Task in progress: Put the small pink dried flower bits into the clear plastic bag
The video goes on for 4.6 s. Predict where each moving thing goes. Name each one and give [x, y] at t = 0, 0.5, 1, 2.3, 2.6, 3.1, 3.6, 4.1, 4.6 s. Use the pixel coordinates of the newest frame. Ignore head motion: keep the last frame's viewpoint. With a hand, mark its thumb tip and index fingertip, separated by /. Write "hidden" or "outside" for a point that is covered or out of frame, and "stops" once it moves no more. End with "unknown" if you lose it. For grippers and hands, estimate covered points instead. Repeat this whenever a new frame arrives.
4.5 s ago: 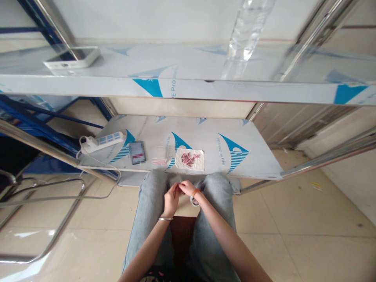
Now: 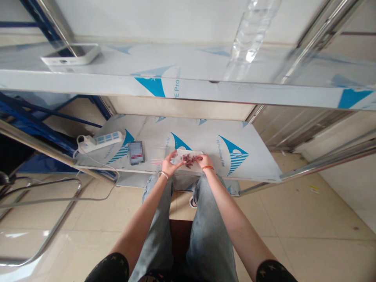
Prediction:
left hand: [184, 162]/[177, 151] [183, 160]/[178, 155] [185, 165]/[182, 156] [184, 161]/[179, 153] [185, 164]/[181, 155] [186, 164]/[182, 157] [181, 158]/[177, 153] [179, 157]/[176, 153] [183, 162]/[179, 153]
right hand: [196, 159]/[196, 159] [195, 156]/[195, 158] [190, 155]/[190, 157] [195, 155]/[195, 156] [190, 154]/[190, 156] [187, 157]/[185, 159] [198, 160]/[196, 155] [198, 157]/[196, 157] [201, 156]/[200, 157]

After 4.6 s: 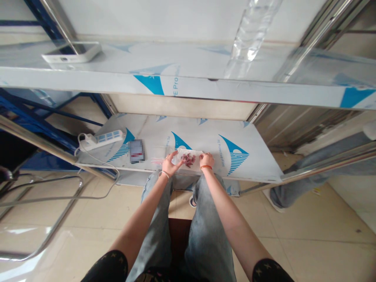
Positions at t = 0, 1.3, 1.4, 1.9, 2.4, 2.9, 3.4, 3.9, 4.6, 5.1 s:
small clear plastic zip bag: [177, 159] [181, 160] [178, 158] [179, 153] [184, 151] [182, 150] [178, 150] [182, 148] [178, 151] [177, 151]
left hand: [183, 161]/[178, 152] [185, 163]/[183, 155] [183, 160]/[179, 153] [185, 154]/[182, 149] [186, 157]/[187, 148] [185, 153]/[183, 148] [182, 155]/[178, 151] [184, 155]/[181, 151] [176, 156]/[180, 149] [176, 156]/[179, 149]
right hand: [201, 156]/[200, 156] [189, 158]/[189, 157] [196, 158]/[195, 157] [192, 165]/[192, 163] [196, 158]/[193, 156] [196, 155]/[195, 158] [185, 140]/[184, 141] [181, 147]/[183, 149] [193, 156]/[197, 160] [194, 159]/[193, 159]

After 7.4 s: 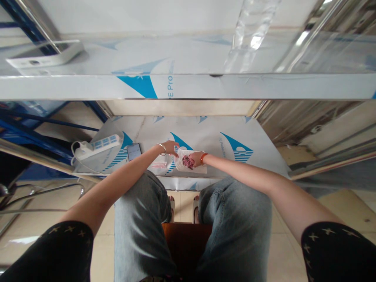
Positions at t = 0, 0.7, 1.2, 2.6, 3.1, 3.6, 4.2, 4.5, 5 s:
small clear plastic zip bag: [179, 152] [180, 150] [181, 149] [184, 146] [184, 143] [184, 143] [184, 145] stops
left hand: [177, 158]/[179, 148] [179, 157]/[180, 148] [182, 155]/[181, 147] [179, 148]/[180, 149] [180, 143]/[179, 143] [182, 138]/[179, 139] [181, 141]/[179, 142] [182, 145]/[182, 146] [181, 146]/[181, 147]
right hand: [188, 158]/[191, 159] [188, 149]/[188, 147] [182, 148]/[182, 147] [188, 144]/[187, 141] [190, 138]/[189, 140] [189, 139]/[189, 140] [189, 142]/[189, 143] [189, 144]/[189, 144] [189, 146]/[188, 146]

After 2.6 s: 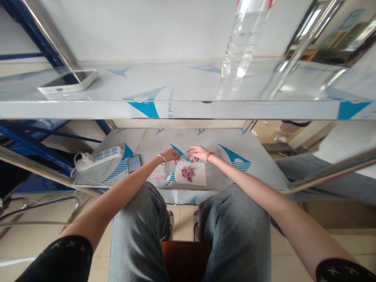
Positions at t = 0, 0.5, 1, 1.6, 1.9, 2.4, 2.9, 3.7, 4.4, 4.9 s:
small clear plastic zip bag: [183, 157] [184, 155] [184, 155] [183, 156] [185, 158] [184, 159] [184, 160] [185, 160] [185, 164] [185, 166]
left hand: [179, 159]/[179, 161] [180, 154]/[179, 155] [181, 150]/[179, 151] [181, 153]/[179, 154] [182, 157]/[181, 158] [180, 157]/[181, 159] [182, 160]/[182, 161] [184, 159]/[183, 163] [184, 163]/[183, 166] [182, 166]/[180, 168]
right hand: [188, 156]/[186, 153] [189, 151]/[188, 152] [188, 151]/[188, 152] [188, 154]/[188, 155] [188, 156]/[188, 156] [188, 158]/[187, 158] [188, 159]/[187, 160] [187, 159]/[186, 161] [187, 165]/[187, 166] [186, 167]/[189, 172]

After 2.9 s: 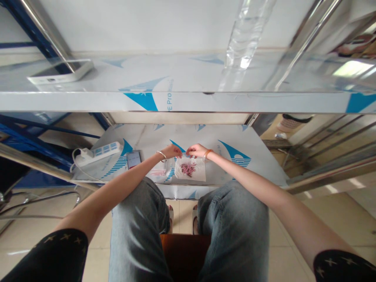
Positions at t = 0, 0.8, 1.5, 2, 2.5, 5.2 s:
small clear plastic zip bag: [184, 156] [185, 156] [184, 160] [184, 162] [188, 161] [210, 154]
left hand: [181, 155]/[182, 157] [183, 155]/[183, 158] [184, 159]/[183, 162] [182, 162]/[179, 164] [185, 161]/[179, 164] [175, 178]/[183, 162]
right hand: [188, 155]/[186, 156] [187, 155]/[185, 157] [186, 161]/[186, 162] [186, 163]/[188, 168] [187, 162]/[191, 163] [200, 161]/[202, 159]

